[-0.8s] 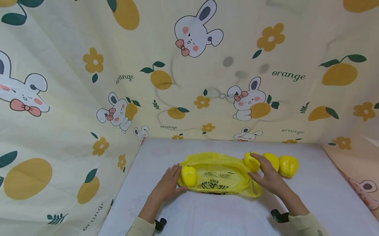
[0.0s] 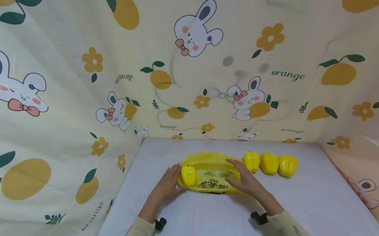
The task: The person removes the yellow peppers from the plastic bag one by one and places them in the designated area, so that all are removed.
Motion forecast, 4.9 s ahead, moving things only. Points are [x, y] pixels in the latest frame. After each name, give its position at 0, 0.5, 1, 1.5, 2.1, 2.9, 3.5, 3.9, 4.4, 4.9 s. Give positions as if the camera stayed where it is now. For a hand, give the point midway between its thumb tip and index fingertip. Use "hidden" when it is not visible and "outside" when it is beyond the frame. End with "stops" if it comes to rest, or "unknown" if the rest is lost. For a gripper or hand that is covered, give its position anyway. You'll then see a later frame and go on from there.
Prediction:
yellow bell pepper: [189, 176] [189, 176] [189, 176] [189, 176] [189, 176] [189, 176] [197, 176] [205, 177] [213, 176] [225, 173]
right hand: [229, 169] [218, 173] [207, 176] [201, 176] [196, 176] [195, 175] [204, 177] [211, 176] [220, 175] [231, 174]

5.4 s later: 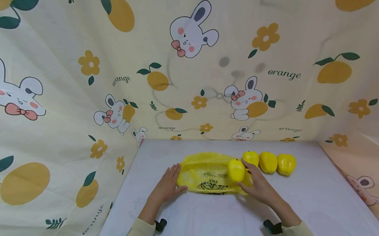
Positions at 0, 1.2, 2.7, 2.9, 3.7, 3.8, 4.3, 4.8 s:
yellow bell pepper: [236, 170] [265, 163] [302, 158] [305, 158] [308, 165] stops
right hand: [243, 172] [273, 165] [309, 160] [311, 161] [316, 165] stops

